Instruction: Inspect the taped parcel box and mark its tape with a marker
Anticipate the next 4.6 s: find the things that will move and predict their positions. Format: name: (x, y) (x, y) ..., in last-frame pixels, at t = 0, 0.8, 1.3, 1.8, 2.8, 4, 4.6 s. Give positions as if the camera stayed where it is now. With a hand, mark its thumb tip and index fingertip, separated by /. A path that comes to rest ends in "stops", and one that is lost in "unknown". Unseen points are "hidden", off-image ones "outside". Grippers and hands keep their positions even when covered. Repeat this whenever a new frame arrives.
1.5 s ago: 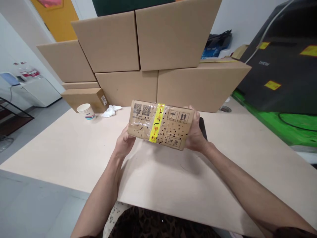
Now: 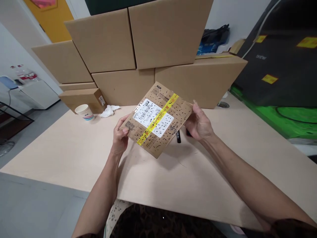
small cardboard parcel with yellow tape: (157, 119) (147, 123) (154, 127) (160, 120) (149, 120) (150, 146) (159, 114)
left hand: (128, 128)/(130, 116) (109, 114)/(125, 112) (123, 116)/(132, 120) (129, 118)/(135, 129) (126, 127)/(133, 115) (126, 118)/(142, 119) (132, 119)/(135, 119)
right hand: (191, 104)/(179, 101) (178, 115)/(163, 115) (187, 104)/(166, 108) (186, 106)/(177, 108) unknown

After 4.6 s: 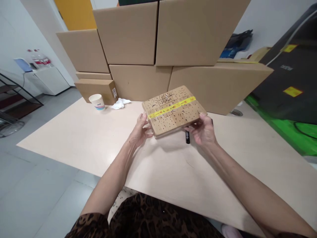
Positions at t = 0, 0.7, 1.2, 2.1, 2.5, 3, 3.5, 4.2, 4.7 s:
small cardboard parcel with yellow tape: (173, 112) (164, 115) (164, 116) stops
black marker pen: (187, 136) (187, 136) (193, 135) (180, 125) (170, 127) (167, 126) (169, 123) (171, 129) (176, 125)
left hand: (147, 112)/(146, 113) (147, 114)/(143, 116) (147, 115)/(143, 115) (150, 116)/(142, 116) stops
right hand: (198, 113)/(196, 114) (194, 132)/(190, 130) (192, 135)/(192, 138) (174, 125)/(176, 121) (162, 127)/(164, 129) (161, 125)/(164, 131) (161, 123)/(165, 130) (161, 131)/(166, 135) (165, 124)/(170, 130)

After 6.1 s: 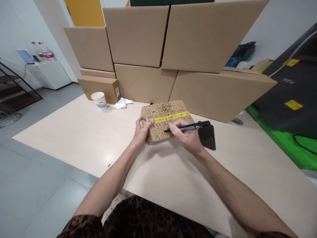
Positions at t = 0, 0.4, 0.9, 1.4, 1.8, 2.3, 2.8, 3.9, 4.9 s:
black marker pen: (188, 127) (197, 128) (194, 129) (193, 125) (199, 125) (194, 165) (184, 170) stops
left hand: (154, 118)/(144, 117) (153, 118)/(144, 117) (154, 118)/(144, 117) (154, 118)/(144, 117) (154, 118)/(144, 117) (155, 116)/(149, 118) (154, 118)/(146, 117) (151, 116)/(145, 112) (144, 115)/(137, 108)
right hand: (169, 124)/(174, 132) (177, 126)/(182, 134) (173, 123)/(179, 132) (173, 121)/(178, 131) (177, 121)/(181, 130) (187, 155)/(180, 159) (198, 132)/(196, 133) (198, 125)/(202, 118) (196, 131)/(214, 126)

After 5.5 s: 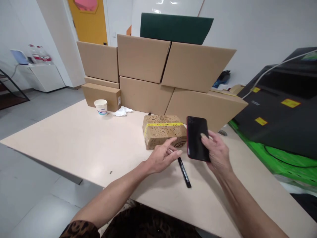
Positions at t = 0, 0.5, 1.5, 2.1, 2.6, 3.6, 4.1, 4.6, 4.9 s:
black smartphone with red edge: (198, 139) (170, 141) (164, 136) (164, 136) (164, 136) (189, 141) (207, 148) stops
left hand: (182, 153)/(180, 140) (176, 155)/(170, 140) (170, 149)/(166, 137) (170, 148)/(164, 136) (169, 148)/(163, 135) (176, 157)/(173, 143) (175, 158)/(176, 151) (175, 157)/(176, 154) (175, 157)/(176, 154)
right hand: (200, 136)/(203, 131) (175, 139)/(177, 134) (170, 137)/(174, 134) (169, 138)/(172, 131) (169, 139)/(172, 132) (194, 146)/(194, 148) (205, 146)/(214, 156) (207, 154)/(213, 154) (207, 159)/(213, 154)

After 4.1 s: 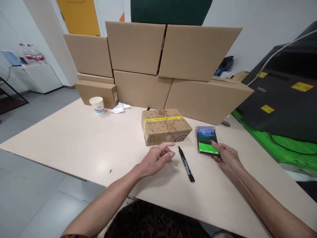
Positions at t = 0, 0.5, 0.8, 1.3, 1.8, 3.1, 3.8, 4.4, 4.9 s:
small cardboard parcel with yellow tape: (165, 126) (165, 126) (165, 126) (165, 126) (165, 126) (161, 121) (161, 122) (166, 124) (153, 126)
black smartphone with red edge: (208, 141) (208, 142) (206, 141) (198, 131) (204, 126) stops
left hand: (174, 153)/(175, 147) (174, 153)/(175, 149) (174, 153)/(175, 149) (174, 152)/(174, 149) (174, 152)/(174, 149) (136, 117)/(146, 117) (138, 112)/(135, 107) (144, 122)/(143, 111) (145, 125)/(152, 120)
right hand: (206, 139)/(215, 148) (208, 146)/(214, 146) (208, 151)/(214, 146) (200, 142)/(206, 136) (193, 144)/(199, 145) (204, 119)/(186, 117) (203, 116)/(189, 117) (196, 120)/(182, 121) (176, 131)/(173, 124)

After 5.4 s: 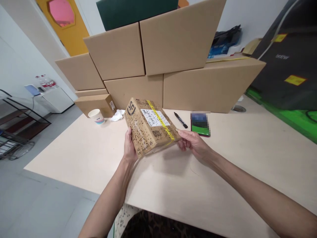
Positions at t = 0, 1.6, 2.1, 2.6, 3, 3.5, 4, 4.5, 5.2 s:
small cardboard parcel with yellow tape: (151, 126) (167, 114) (166, 124) (154, 119) (160, 120) (156, 114) (149, 117) (156, 121) (157, 113)
left hand: (130, 125)/(143, 123) (160, 142)/(152, 126) (152, 137)/(140, 118) (130, 124)/(138, 121) (131, 126)/(147, 126) (125, 124)/(140, 123) (130, 124)/(138, 125) (125, 124)/(127, 119) (121, 130)/(123, 114)
right hand: (177, 131)/(180, 141) (187, 104)/(184, 100) (188, 103)/(180, 101) (179, 116)/(175, 101) (179, 110)/(177, 105) (181, 107)/(178, 104) (175, 114)/(172, 111) (170, 119)/(167, 118) (186, 107)/(177, 106)

